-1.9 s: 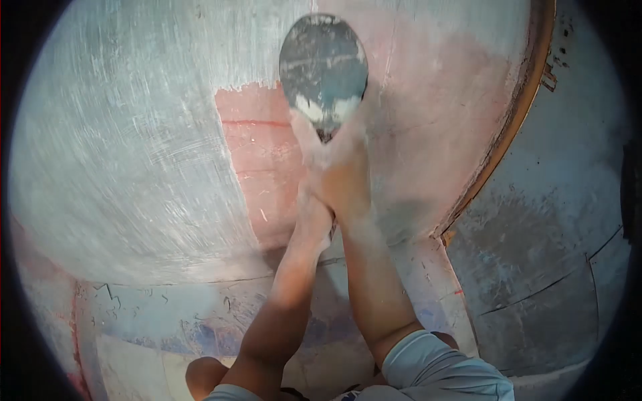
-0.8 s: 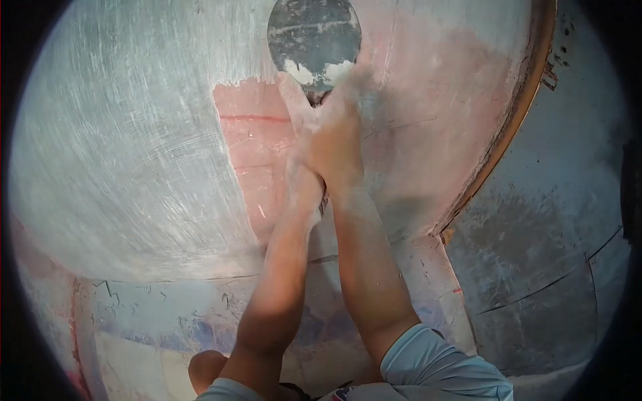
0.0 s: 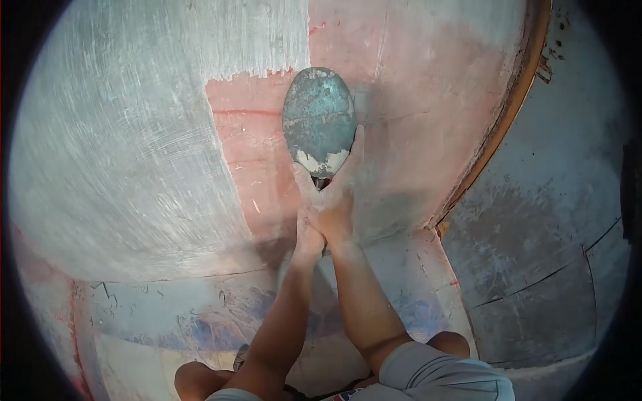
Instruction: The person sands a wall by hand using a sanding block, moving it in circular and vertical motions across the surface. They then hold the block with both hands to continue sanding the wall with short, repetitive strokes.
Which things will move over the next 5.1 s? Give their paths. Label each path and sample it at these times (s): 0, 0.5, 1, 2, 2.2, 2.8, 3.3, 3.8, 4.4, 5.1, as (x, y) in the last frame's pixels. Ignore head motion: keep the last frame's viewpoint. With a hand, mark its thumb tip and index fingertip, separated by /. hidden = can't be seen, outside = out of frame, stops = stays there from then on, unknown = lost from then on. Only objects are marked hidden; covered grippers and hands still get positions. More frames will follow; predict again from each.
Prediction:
oval teal-gray sanding block with handle: (319, 128) (318, 122) (319, 111) (323, 73) (323, 110) (324, 82) (325, 78) (318, 81) (318, 67) (319, 57)
left hand: (325, 202)/(328, 185) (300, 203)/(312, 189) (323, 200)/(329, 194) (326, 162)/(343, 155) (331, 166)/(345, 159) (324, 164)/(338, 156) (322, 160)/(337, 151) (319, 164)/(331, 155) (316, 150)/(325, 139) (322, 141)/(327, 134)
right hand: (298, 167)/(362, 130) (299, 160)/(362, 123) (301, 152)/(362, 111) (295, 110)/(364, 74) (301, 147)/(373, 110) (300, 115)/(367, 78) (299, 113)/(373, 74) (295, 115)/(367, 78) (291, 106)/(366, 69) (290, 96)/(368, 64)

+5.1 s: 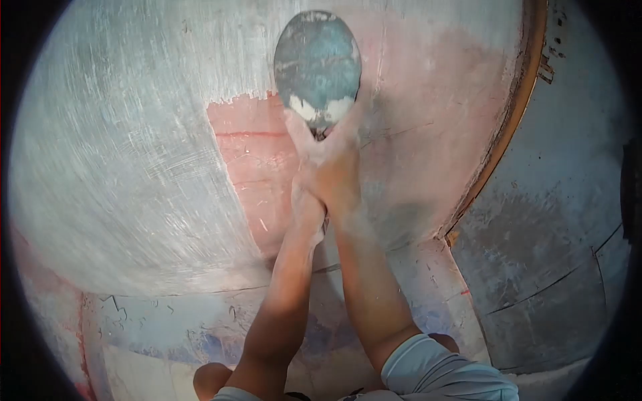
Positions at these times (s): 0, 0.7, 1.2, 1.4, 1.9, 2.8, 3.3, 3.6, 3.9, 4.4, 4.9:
oval teal-gray sanding block with handle: (318, 75) (321, 116) (312, 110) (306, 59) (307, 59) (326, 142) (327, 145) (326, 121) (329, 136) (328, 132) (328, 125)
left hand: (326, 159)/(331, 151) (322, 187)/(333, 178) (324, 188)/(332, 181) (320, 187)/(329, 179) (305, 151)/(319, 146) (329, 218)/(329, 201) (342, 202)/(319, 174) (334, 218)/(335, 201) (328, 224)/(337, 212) (318, 227)/(326, 209) (332, 220)/(336, 205)
right hand: (290, 118)/(367, 81) (300, 154)/(368, 115) (287, 151)/(361, 106) (277, 109)/(355, 67) (281, 106)/(351, 68) (304, 185)/(322, 147) (306, 184)/(320, 148) (302, 162)/(318, 125) (306, 173)/(319, 139) (302, 169)/(316, 134) (302, 164)/(315, 129)

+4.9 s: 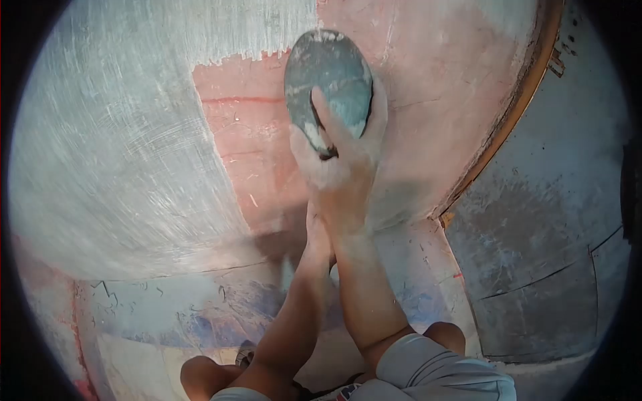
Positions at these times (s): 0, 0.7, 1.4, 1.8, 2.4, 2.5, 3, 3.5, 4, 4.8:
oval teal-gray sanding block with handle: (328, 92) (324, 101) (323, 93) (322, 112) (330, 75) (331, 66) (333, 74) (332, 79) (328, 94) (331, 89)
left hand: (327, 196)/(332, 180) (316, 200)/(325, 183) (314, 183)/(312, 163) (315, 184)/(307, 165) (333, 186)/(329, 169) (331, 193)/(327, 175) (313, 176)/(325, 160) (325, 184)/(341, 172) (339, 191)/(340, 175) (325, 196)/(337, 187)
right hand: (300, 133)/(318, 93) (295, 140)/(313, 102) (296, 133)/(313, 94) (298, 147)/(312, 113) (302, 111)/(321, 73) (304, 107)/(322, 68) (310, 109)/(323, 72) (305, 116)/(321, 79) (304, 126)/(389, 89) (298, 120)/(381, 81)

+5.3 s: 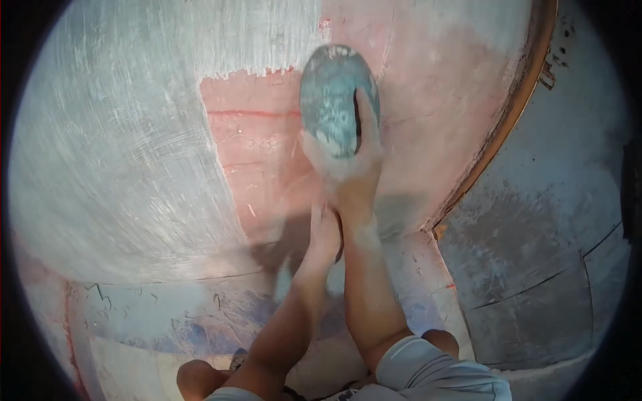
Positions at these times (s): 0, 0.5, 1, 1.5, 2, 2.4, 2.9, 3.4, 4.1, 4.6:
oval teal-gray sanding block with handle: (339, 106) (341, 85) (341, 60) (340, 59) (342, 58) (334, 86) (332, 91) (331, 95) (331, 45) (330, 42)
left hand: (324, 193)/(342, 183) (326, 183)/(343, 178) (328, 162)/(345, 153) (325, 160)/(344, 152) (335, 159)/(358, 152) (328, 183)/(348, 174) (325, 183)/(345, 180) (324, 186)/(343, 177) (324, 150)/(346, 140) (321, 148)/(342, 142)
right hand: (309, 135)/(360, 92) (307, 114)/(356, 72) (302, 88)/(353, 49) (305, 87)/(355, 46) (309, 84)/(356, 44) (309, 115)/(352, 70) (309, 118)/(348, 78) (310, 124)/(351, 79) (299, 70)/(344, 28) (297, 68)/(346, 26)

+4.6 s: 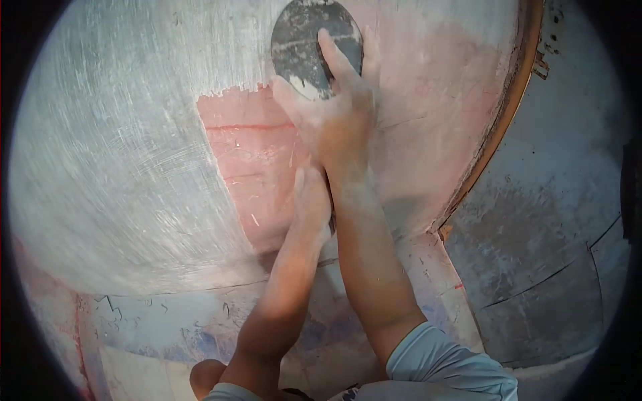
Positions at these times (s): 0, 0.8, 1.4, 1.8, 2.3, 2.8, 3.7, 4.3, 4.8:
oval teal-gray sanding block with handle: (315, 54) (314, 108) (318, 88) (324, 120) (328, 137) (328, 119) (331, 86) (329, 71) (328, 63)
left hand: (315, 156)/(336, 150) (313, 196)/(331, 185) (314, 183)/(333, 176) (313, 202)/(327, 191) (328, 218)/(342, 213) (308, 208)/(322, 199) (321, 182)/(342, 178) (326, 162)/(346, 165) (323, 162)/(341, 154)
right hand: (285, 82)/(327, 37) (290, 136)/(328, 90) (286, 118)/(327, 72) (301, 151)/(333, 108) (303, 167)/(335, 126) (304, 150)/(337, 105) (300, 116)/(342, 71) (299, 102)/(340, 59) (296, 93)/(339, 49)

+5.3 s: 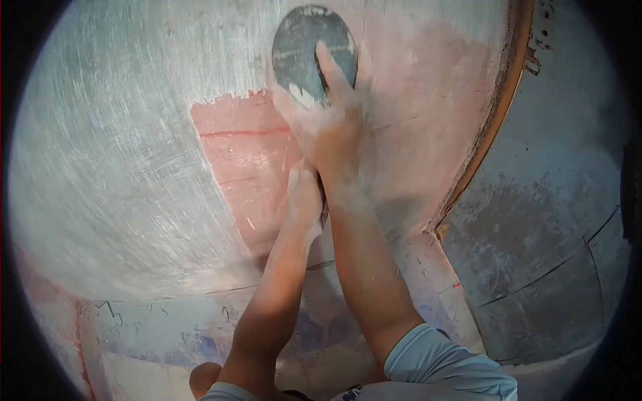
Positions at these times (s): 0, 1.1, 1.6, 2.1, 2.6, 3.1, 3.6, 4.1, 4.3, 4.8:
oval teal-gray sanding block with handle: (313, 62) (304, 103) (320, 136) (320, 106) (324, 110) (328, 108) (326, 84) (329, 121) (330, 124) (327, 115)
left hand: (310, 154)/(331, 150) (302, 180)/(322, 181) (317, 209)/(330, 201) (321, 191)/(332, 185) (324, 193)/(338, 190) (331, 202)/(343, 200) (331, 167)/(351, 164) (327, 200)/(341, 204) (330, 212)/(338, 223) (320, 196)/(329, 216)
right hand: (283, 86)/(327, 43) (279, 136)/(312, 92) (299, 166)/(320, 127) (293, 135)/(310, 96) (296, 137)/(316, 101) (300, 137)/(318, 102) (300, 110)/(318, 70) (299, 148)/(306, 110) (302, 152)/(308, 117) (301, 138)/(306, 107)

